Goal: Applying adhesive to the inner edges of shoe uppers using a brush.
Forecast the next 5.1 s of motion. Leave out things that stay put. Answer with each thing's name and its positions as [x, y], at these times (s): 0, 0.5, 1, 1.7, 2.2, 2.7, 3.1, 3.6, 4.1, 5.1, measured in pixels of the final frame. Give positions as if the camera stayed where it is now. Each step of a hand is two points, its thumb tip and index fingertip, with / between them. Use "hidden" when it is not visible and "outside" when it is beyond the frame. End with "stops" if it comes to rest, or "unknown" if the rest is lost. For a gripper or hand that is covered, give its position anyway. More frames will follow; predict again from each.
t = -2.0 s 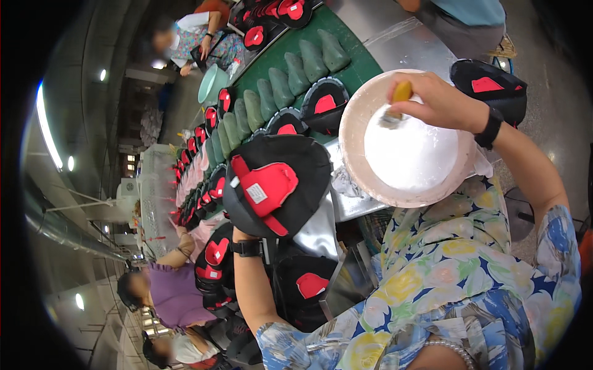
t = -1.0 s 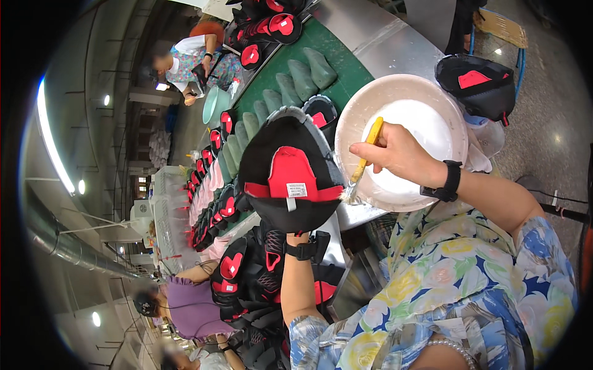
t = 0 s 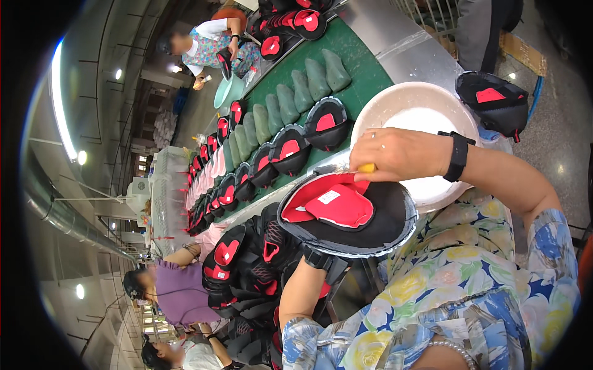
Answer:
yellow-handled glue brush: [359, 169] [378, 144] [370, 151] [414, 147] [445, 167] [459, 166] [443, 163] [400, 161] [404, 170] [397, 122]
black shoe upper with red lining: [347, 213] [345, 217] [340, 206] [305, 162] [340, 111] [345, 111] stops
black shoe upper with red lining: [275, 236] [275, 236] [275, 236] [275, 236] [275, 236] [275, 236] [285, 226] [283, 204] [315, 205] [337, 136]
left hand: [339, 191]/[342, 170] [313, 198]/[317, 178] [308, 196]/[311, 176] [283, 181]/[286, 162] [337, 126]/[333, 122] [309, 167]/[307, 150] [284, 247]/[277, 228] [270, 210]/[267, 213] [303, 207]/[309, 189] [295, 161]/[283, 146]
right hand: [364, 179]/[364, 167] [374, 154]/[381, 143] [376, 163]/[379, 150] [414, 149]/[418, 142] [448, 161]/[451, 157] [465, 154]/[464, 152] [448, 155]/[451, 152] [400, 170]/[403, 161] [409, 177]/[406, 167] [394, 110]/[404, 117]

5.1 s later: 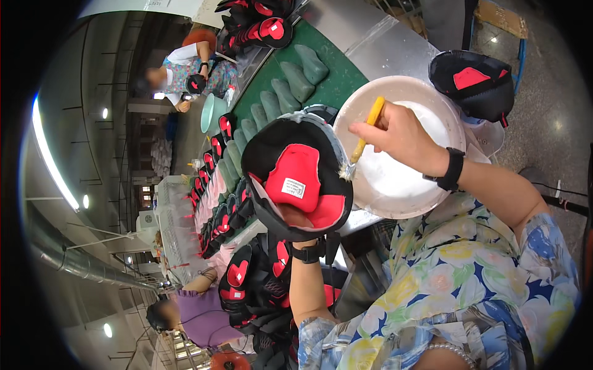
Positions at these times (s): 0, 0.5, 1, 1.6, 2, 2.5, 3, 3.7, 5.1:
yellow-handled glue brush: [363, 139] [362, 153] [326, 208] [334, 180] [380, 154] [368, 137] [382, 131] [417, 136] [457, 151]
black shoe upper with red lining: [296, 178] [291, 193] [326, 205] [361, 216] [358, 210] [362, 202] [367, 199] [319, 177] [346, 110]
right hand: [357, 129]/[371, 130] [363, 156]/[369, 142] [341, 216]/[334, 206] [347, 189]/[342, 176] [378, 164]/[381, 150] [378, 151]/[381, 134] [393, 141]/[393, 125] [416, 141]/[419, 129] [460, 145]/[462, 139]

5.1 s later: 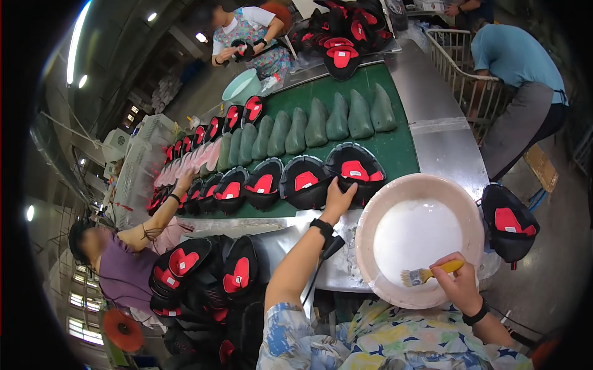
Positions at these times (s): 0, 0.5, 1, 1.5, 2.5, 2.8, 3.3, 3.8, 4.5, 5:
yellow-handled glue brush: [432, 272] [443, 257] [443, 256] [445, 252] [445, 243] [444, 250] [441, 258] [447, 258] [449, 253] [397, 252]
black shoe upper with red lining: [355, 173] [336, 176] stops
stack of black shoe uppers: hidden hidden [276, 323] [276, 323] [276, 323] [277, 326] [215, 285] [266, 253] [285, 265] [285, 265]
black shoe upper with red lining: hidden hidden hidden hidden hidden hidden hidden hidden [269, 273] [224, 253]
left hand: [354, 184]/[337, 173] outside outside outside [248, 338]/[246, 332] [271, 330]/[266, 326] [196, 298]/[184, 270] [279, 255]/[277, 234] [263, 281]/[274, 264] [193, 259]/[185, 251]
right hand: [438, 268]/[442, 263] [451, 250]/[452, 248] [452, 249]/[454, 245] [454, 245]/[455, 242] [455, 232]/[452, 229] [453, 241]/[451, 239] [448, 251]/[448, 249] [454, 250]/[454, 248] [455, 249]/[457, 246] [397, 267]/[401, 258]

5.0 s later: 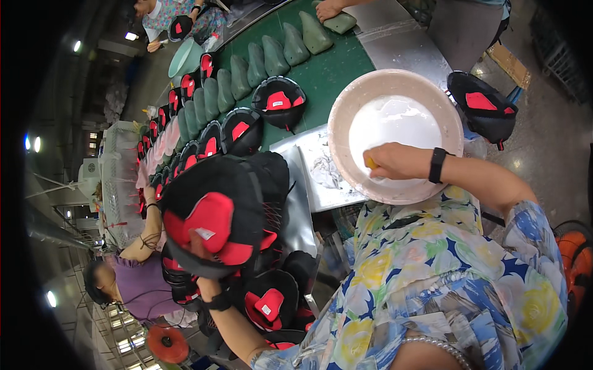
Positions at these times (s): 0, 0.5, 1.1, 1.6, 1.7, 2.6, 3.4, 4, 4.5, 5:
yellow-handled glue brush: [372, 161] [381, 94] [385, 103] [387, 124] [391, 110] [394, 115] [395, 100] [376, 156] [424, 123] [448, 132]
black shoe upper with red lining: [213, 217] [319, 164] [325, 121] [316, 118] [307, 138] [346, 173] [350, 166] [312, 125] [299, 115] [316, 87]
left hand: [188, 235]/[179, 232] [286, 150]/[288, 133] [290, 135]/[277, 125] [284, 140]/[264, 120] [280, 148]/[272, 129] [310, 160]/[311, 141] [307, 148]/[303, 122] [274, 133]/[271, 119] [293, 135]/[279, 125] [316, 115]/[303, 106]
right hand: [376, 175]/[377, 166] [383, 103]/[386, 92] [384, 94]/[398, 99] [389, 116]/[389, 115] [400, 104]/[399, 99] [392, 118]/[395, 112] [396, 110]/[404, 98] [378, 169]/[382, 155] [426, 124]/[429, 118] [450, 128]/[451, 122]

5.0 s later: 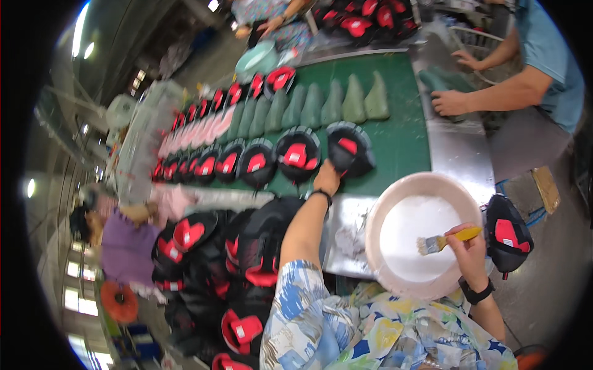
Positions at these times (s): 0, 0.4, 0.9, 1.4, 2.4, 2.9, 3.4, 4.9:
yellow-handled glue brush: [448, 240] [454, 230] [430, 222] [428, 228] [416, 219] [406, 226] [410, 208] [452, 233]
black shoe upper with red lining: [349, 149] [339, 157] stops
black shoe upper with red lining: hidden [271, 248] [279, 252] [298, 250] [409, 209] [378, 265] [393, 252] [359, 161]
left hand: [340, 172]/[331, 159] [263, 224]/[281, 201] [255, 250]/[267, 235] [251, 226]/[250, 203] [344, 190]/[332, 167] [349, 227]/[354, 219] [349, 224]/[351, 214] [346, 177]/[329, 160]
right hand: [450, 237]/[453, 233] [458, 225]/[460, 221] [428, 225]/[434, 220] [424, 235]/[428, 227] [413, 216]/[417, 213] [402, 241]/[408, 235] [405, 220]/[414, 210] [450, 234]/[456, 230]

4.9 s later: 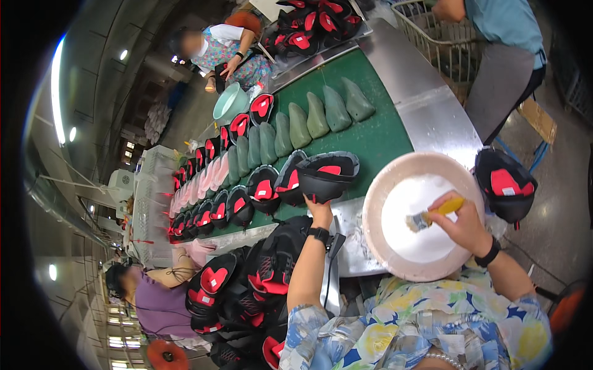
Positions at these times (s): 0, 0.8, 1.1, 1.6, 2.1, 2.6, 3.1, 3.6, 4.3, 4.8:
yellow-handled glue brush: [435, 213] [440, 212] [430, 193] [428, 193] [416, 165] [401, 206] [376, 253] [390, 199] [426, 197] [423, 201]
black shoe upper with red lining: [327, 175] [333, 163] stops
black shoe upper with red lining: hidden [292, 257] [289, 262] [305, 261] [329, 213] [336, 200] hidden hidden hidden hidden
left hand: [330, 191]/[310, 180] [291, 270]/[302, 245] [287, 269]/[292, 251] [287, 245]/[279, 223] [311, 210]/[309, 193] [320, 209]/[294, 190] unknown
right hand: [432, 216]/[438, 208] [439, 213]/[442, 208] [428, 201]/[434, 193] [427, 204]/[429, 195] [407, 174]/[422, 165] [395, 206]/[400, 201] [385, 260]/[384, 258] [389, 211]/[393, 198] [421, 208]/[425, 198] [421, 212]/[425, 202]

